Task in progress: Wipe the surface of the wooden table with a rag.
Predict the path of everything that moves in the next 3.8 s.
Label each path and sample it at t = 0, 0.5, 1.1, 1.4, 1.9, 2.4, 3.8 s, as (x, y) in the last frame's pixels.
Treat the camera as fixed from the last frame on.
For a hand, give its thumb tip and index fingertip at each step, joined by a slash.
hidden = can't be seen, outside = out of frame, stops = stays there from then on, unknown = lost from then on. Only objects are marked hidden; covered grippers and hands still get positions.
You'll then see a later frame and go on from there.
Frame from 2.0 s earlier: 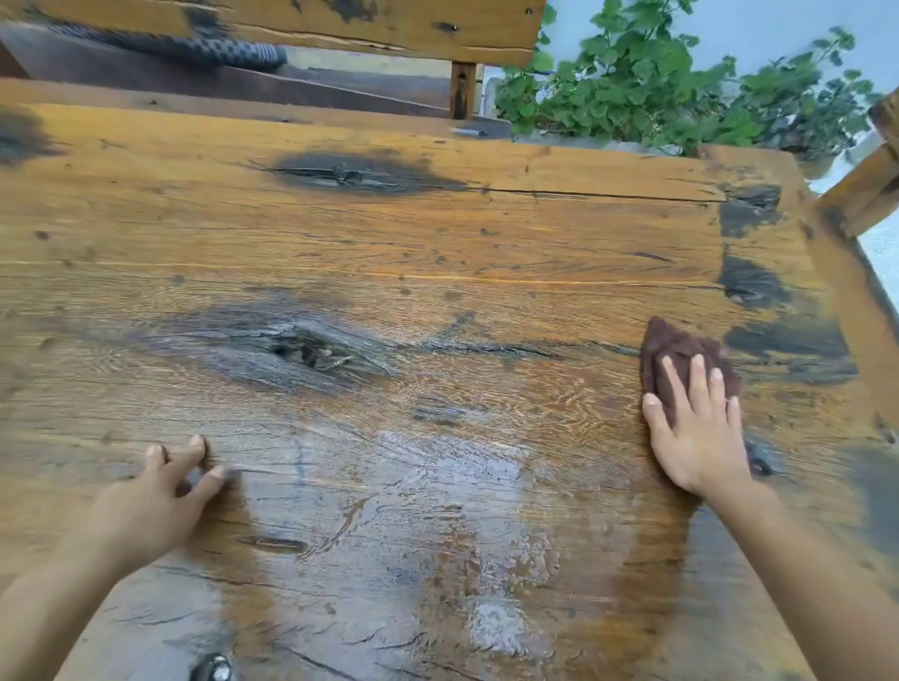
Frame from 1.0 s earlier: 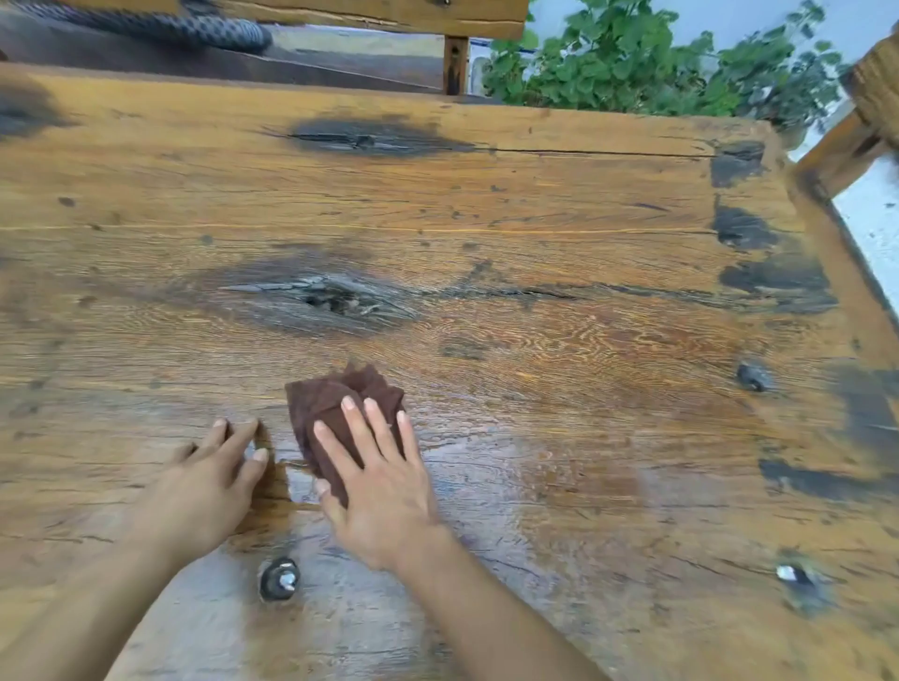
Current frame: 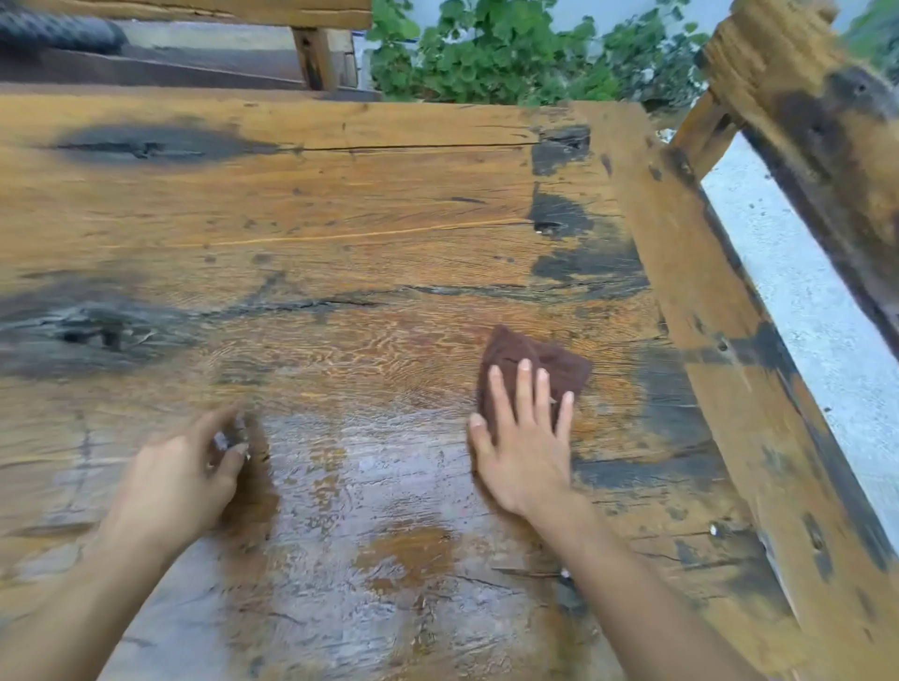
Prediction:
brown rag: (530, 379) (165, 505) (518, 442) (662, 429) (337, 429) outside (692, 491)
left hand: (240, 451)/(240, 410) (93, 540)/(93, 506) (211, 540)/(186, 492) (198, 578)/(183, 526) outside outside (258, 593)/(245, 619)
right hand: (479, 410)/(500, 363) (100, 620)/(112, 526) (495, 486)/(502, 431) (628, 459)/(646, 420) (277, 475)/(307, 414) outside (642, 519)/(666, 474)

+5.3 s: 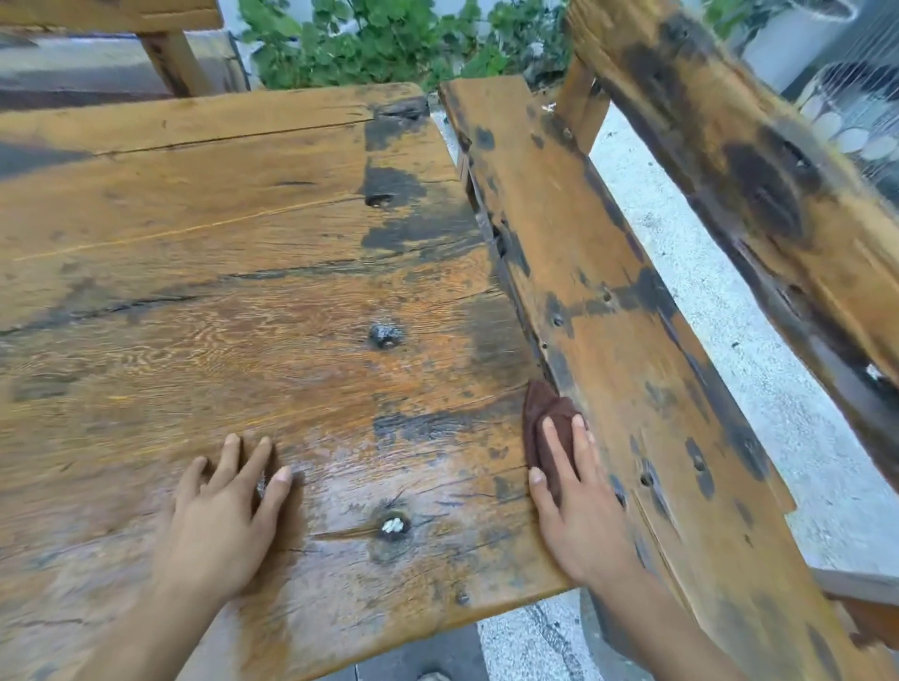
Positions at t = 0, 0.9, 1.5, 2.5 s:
brown rag: (555, 433) (421, 225) (208, 338) (174, 180)
left hand: (284, 473)/(266, 445) (245, 325)/(255, 291) (181, 253)/(181, 234) (264, 266)/(218, 238)
right hand: (540, 469)/(551, 419) (384, 249)/(396, 218) (211, 379)/(187, 353) (157, 218)/(143, 185)

